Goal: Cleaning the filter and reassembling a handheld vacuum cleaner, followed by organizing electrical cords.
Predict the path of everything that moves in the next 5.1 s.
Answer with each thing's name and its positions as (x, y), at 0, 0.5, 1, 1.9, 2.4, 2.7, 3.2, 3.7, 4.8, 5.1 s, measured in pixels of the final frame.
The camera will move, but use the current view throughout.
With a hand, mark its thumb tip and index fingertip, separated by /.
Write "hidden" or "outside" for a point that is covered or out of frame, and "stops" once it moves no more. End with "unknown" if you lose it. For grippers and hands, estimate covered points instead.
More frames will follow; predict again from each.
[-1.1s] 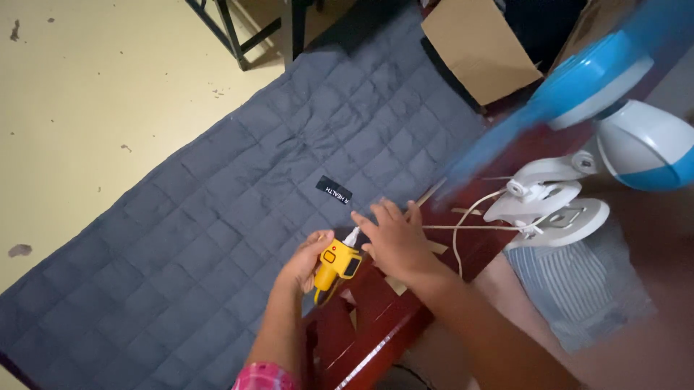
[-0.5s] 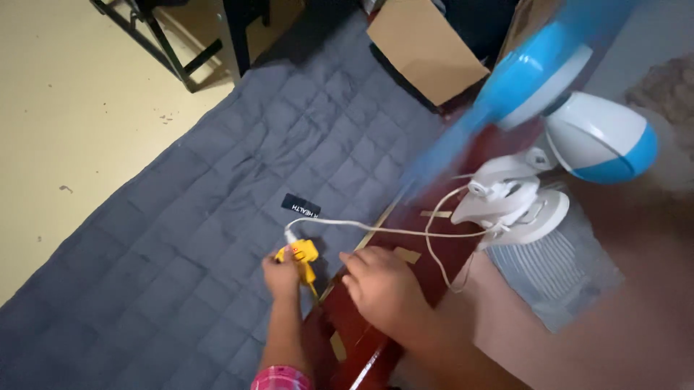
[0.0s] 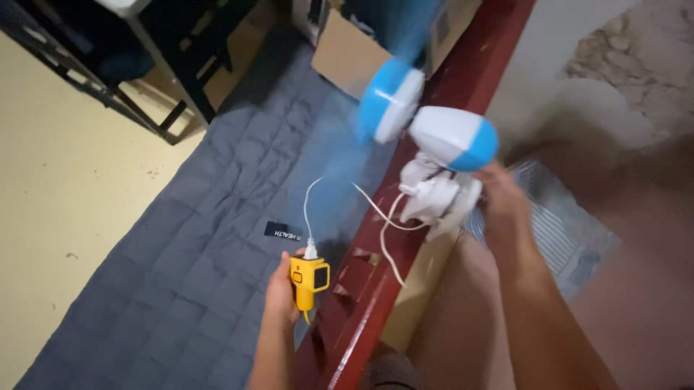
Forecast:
yellow extension socket: (308, 278) (306, 277) (276, 279) (255, 306) (223, 329) (223, 329) hidden hidden hidden hidden
white fan power cord with inline switch: (388, 222) (436, 191) (333, 245) (248, 252) (248, 252) (248, 252) hidden hidden hidden hidden
left hand: (282, 254)/(305, 250) (284, 252)/(304, 260) (263, 270)/(254, 277) (252, 318)/(233, 322) (219, 311)/(220, 298) (259, 324)/(261, 312) (498, 264)/(489, 249) unknown
right hand: (483, 180)/(476, 169) (479, 195)/(472, 189) (348, 272)/(333, 258) (287, 312)/(278, 293) (278, 309)/(278, 303) (360, 309)/(361, 304) outside outside outside outside

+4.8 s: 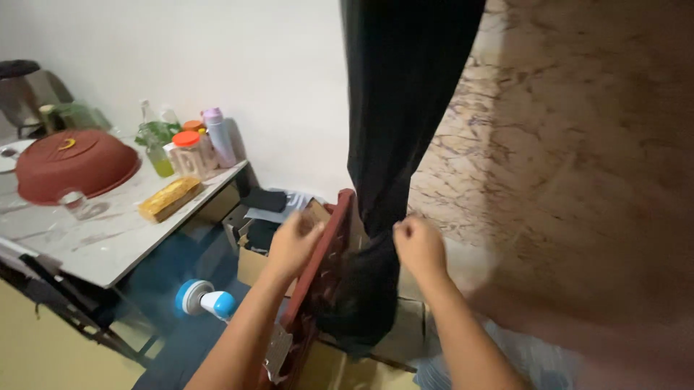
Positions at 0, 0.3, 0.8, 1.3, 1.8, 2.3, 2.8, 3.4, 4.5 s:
black curtain: (396, 141) (396, 141) (387, 147) (350, 61) outside outside outside (360, 4) hidden
left hand: (325, 229)/(309, 224) (374, 181)/(328, 142) (371, 161)/(296, 135) (298, 132)/(240, 118) (260, 119)/(233, 105) (278, 49)/(253, 46) (280, 28)/(239, 23) (328, 100)/(307, 75) (254, 143)/(231, 128)
right hand: (389, 237)/(395, 233) (397, 210)/(417, 188) (374, 200)/(388, 166) (338, 179)/(327, 175) (400, 49)/(420, 21) outside outside (298, 76)/(292, 49) outside

